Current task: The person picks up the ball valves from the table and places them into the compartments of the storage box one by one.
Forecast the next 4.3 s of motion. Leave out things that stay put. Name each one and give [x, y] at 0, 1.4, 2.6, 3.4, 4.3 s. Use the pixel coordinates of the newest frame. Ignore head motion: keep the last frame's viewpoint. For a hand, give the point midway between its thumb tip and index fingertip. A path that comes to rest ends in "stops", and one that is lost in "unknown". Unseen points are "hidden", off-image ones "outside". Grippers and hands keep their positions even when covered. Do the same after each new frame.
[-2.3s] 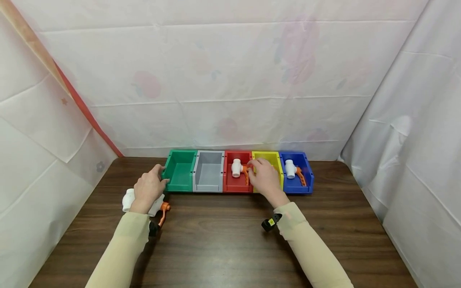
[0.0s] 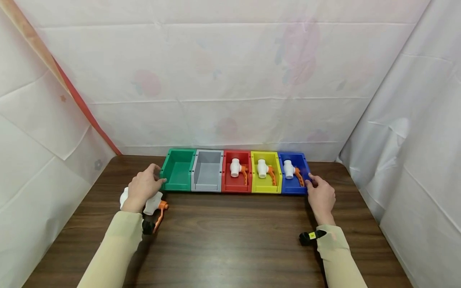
white ball valve with orange handle: [155, 205] [156, 205] [157, 205] [157, 204] [166, 189]
left hand: [155, 176] [155, 209] [150, 210] [153, 209] [162, 191]

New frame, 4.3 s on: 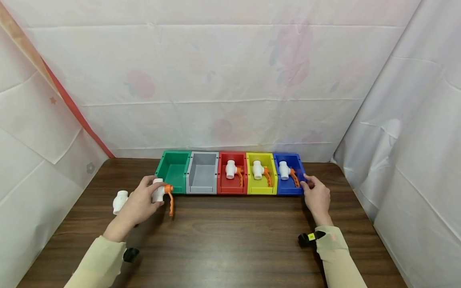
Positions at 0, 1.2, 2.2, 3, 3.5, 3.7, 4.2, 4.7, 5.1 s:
white ball valve with orange handle: [161, 191] [181, 169] [200, 164] [205, 165] [206, 167] stops
left hand: [157, 194] [177, 172] [195, 166] [200, 168] [203, 172] [202, 172] [202, 171] [203, 169] [191, 167]

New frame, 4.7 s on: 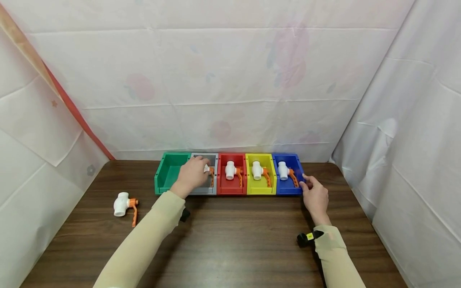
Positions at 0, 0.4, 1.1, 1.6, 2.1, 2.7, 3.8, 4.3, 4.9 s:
white ball valve with orange handle: [124, 204] [124, 204] [124, 204] [124, 204] [125, 203] [126, 203] [132, 188] [137, 178] [149, 169]
left hand: [203, 170] [191, 168] [154, 174] [132, 188] [121, 201] [120, 204] [128, 189] [132, 180] [145, 170]

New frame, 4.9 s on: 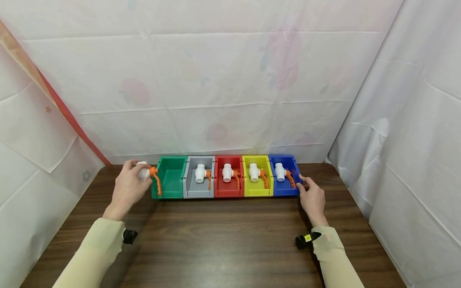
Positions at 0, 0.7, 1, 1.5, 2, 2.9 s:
white ball valve with orange handle: [145, 173] [163, 163] [168, 164] [173, 168] [174, 171] [173, 171]
left hand: [141, 174] [158, 165] [164, 166] [169, 170] [170, 173] [171, 173]

